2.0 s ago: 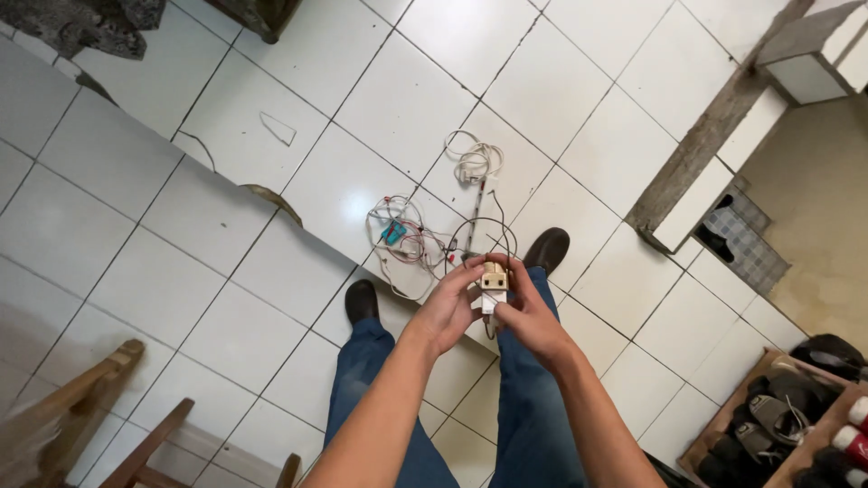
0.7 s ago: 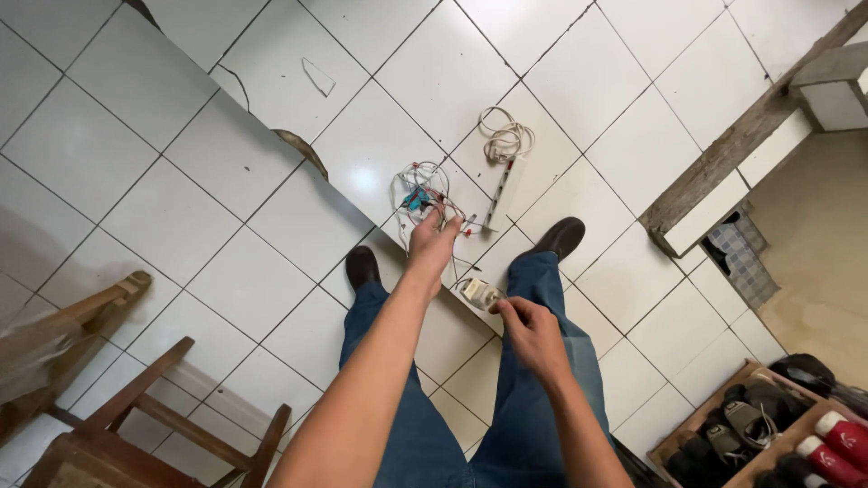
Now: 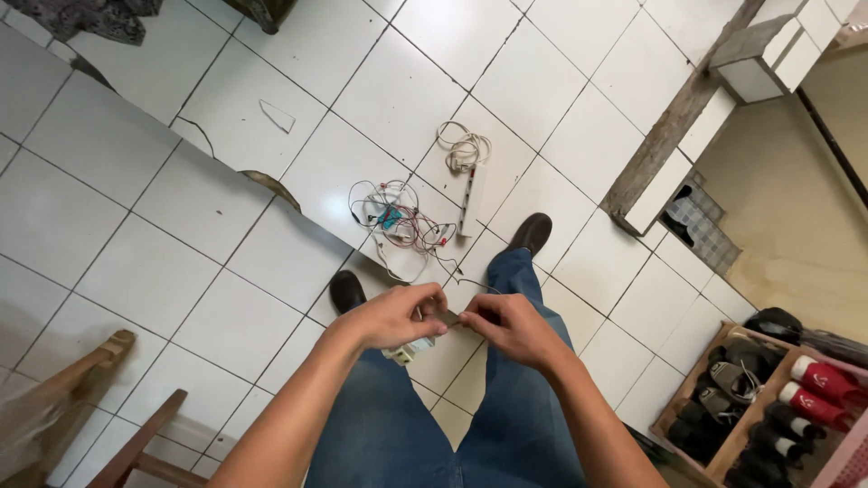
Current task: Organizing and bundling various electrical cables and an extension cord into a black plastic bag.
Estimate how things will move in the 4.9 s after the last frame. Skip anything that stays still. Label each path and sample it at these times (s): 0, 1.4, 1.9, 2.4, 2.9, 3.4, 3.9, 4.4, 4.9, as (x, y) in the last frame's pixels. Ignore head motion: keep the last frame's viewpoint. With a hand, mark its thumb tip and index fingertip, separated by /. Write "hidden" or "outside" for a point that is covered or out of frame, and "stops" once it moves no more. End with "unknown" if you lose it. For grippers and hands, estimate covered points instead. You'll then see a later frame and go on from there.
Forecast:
cream plug adapter with brown cord: (404, 351) (338, 268) (380, 276) (327, 197) (372, 207) (457, 175) (348, 293) (352, 251) (515, 244)
left hand: (445, 327)/(439, 316) (442, 266)/(441, 273) (410, 277)/(399, 275) (279, 264)/(293, 263) (332, 219)/(349, 223) (448, 200)/(455, 196) (453, 201)/(461, 202) (430, 220)/(439, 220) (520, 203)/(522, 211)
right hand: (460, 317)/(465, 326) (473, 255)/(473, 273) (405, 253)/(416, 261) (428, 172)/(457, 195) (424, 191)/(476, 199) (471, 118)/(487, 174) (523, 11)/(487, 78) outside/(577, 67) (574, 164)/(581, 231)

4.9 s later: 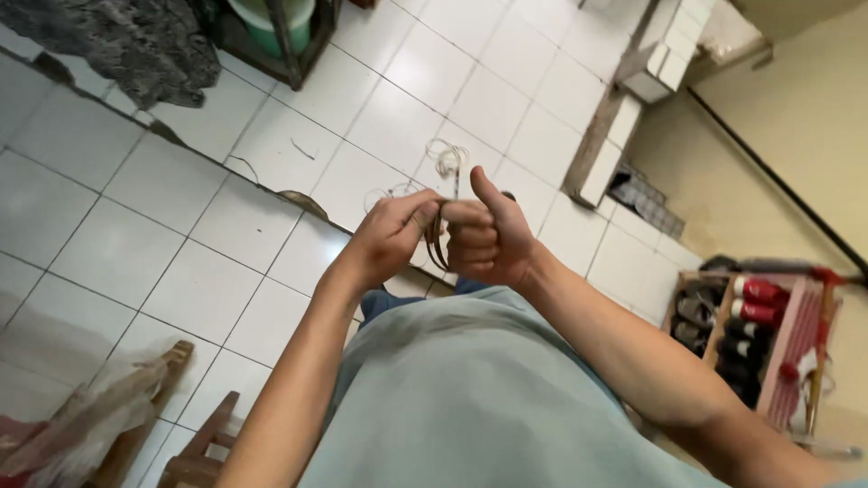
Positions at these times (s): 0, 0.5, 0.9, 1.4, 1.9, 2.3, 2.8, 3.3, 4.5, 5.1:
cream plug adapter with brown cord: (437, 239) (507, 226) (487, 235) (429, 272) (337, 345) (193, 468) outside outside outside hidden
left hand: (437, 204)/(446, 215) (475, 183)/(505, 195) (445, 192)/(494, 190) (424, 243)/(422, 205) (367, 344)/(338, 303) (245, 448)/(244, 417) outside outside outside unknown
right hand: (471, 167)/(484, 220) (511, 185)/(481, 174) (473, 259)/(465, 208) (440, 258)/(396, 252) (388, 311)/(336, 322) (288, 355)/(250, 393) outside outside outside outside

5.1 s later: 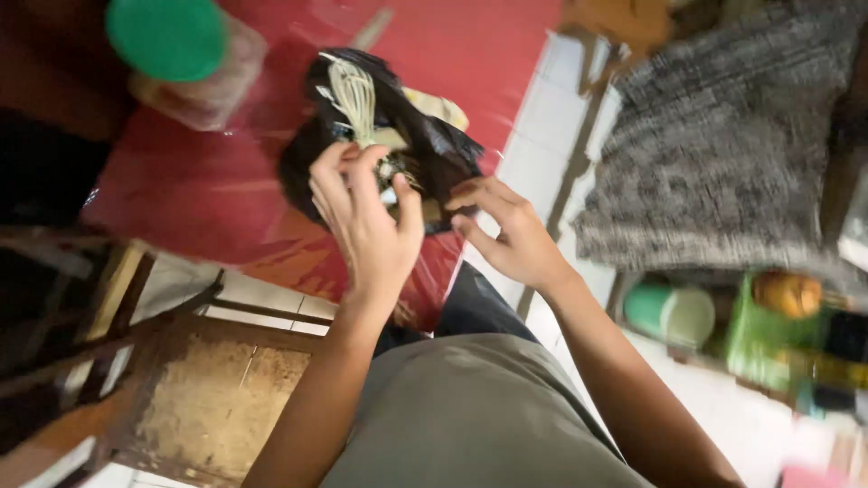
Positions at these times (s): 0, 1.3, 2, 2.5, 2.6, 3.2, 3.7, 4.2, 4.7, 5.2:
light grey cable: (651, 475) (651, 475) (651, 475) (651, 475) (651, 475) (711, 485) outside outside outside outside
tangle of thin wires with blue piece: (591, 448) (591, 448) (591, 448) (591, 448) (591, 448) (638, 456) (619, 436) stops
left hand: (400, 179)/(379, 150) outside outside/(735, 485) (707, 472)/(697, 468) (703, 469)/(694, 467) (710, 475)/outside (758, 421)/(764, 427) outside outside outside
right hand: (460, 222)/(456, 202) outside outside (654, 479)/(657, 479) (643, 470)/(649, 470) outside outside outside outside outside

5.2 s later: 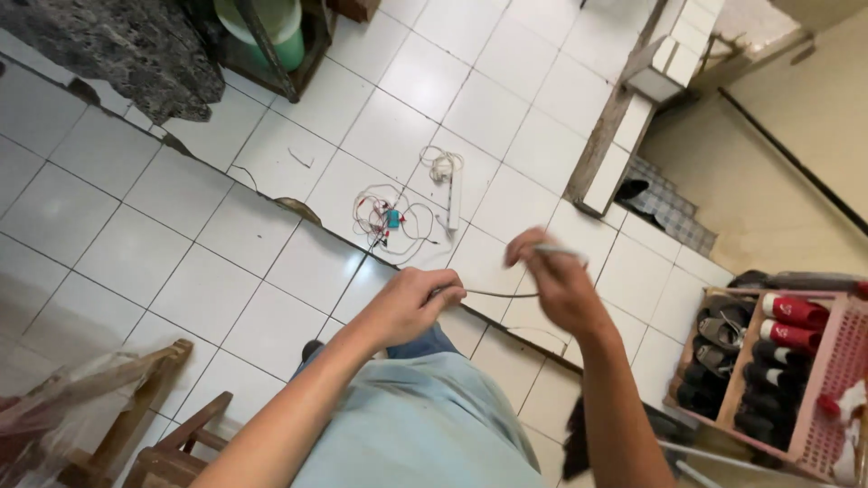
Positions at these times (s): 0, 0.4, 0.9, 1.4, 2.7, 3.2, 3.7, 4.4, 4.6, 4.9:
light grey cable: (509, 294) (385, 307) (305, 342) (279, 309) (248, 363) (100, 450) outside outside outside outside
left hand: (460, 293)/(457, 298) (351, 321)/(353, 330) (255, 373)/(268, 370) (263, 367)/(273, 366) (214, 348)/(229, 352) (71, 428)/(70, 425) outside outside outside outside
right hand: (531, 237)/(521, 248) (424, 288)/(424, 347) (324, 329)/(337, 410) (317, 253)/(283, 332) (270, 345)/(277, 357) (118, 437)/(150, 437) outside outside outside outside

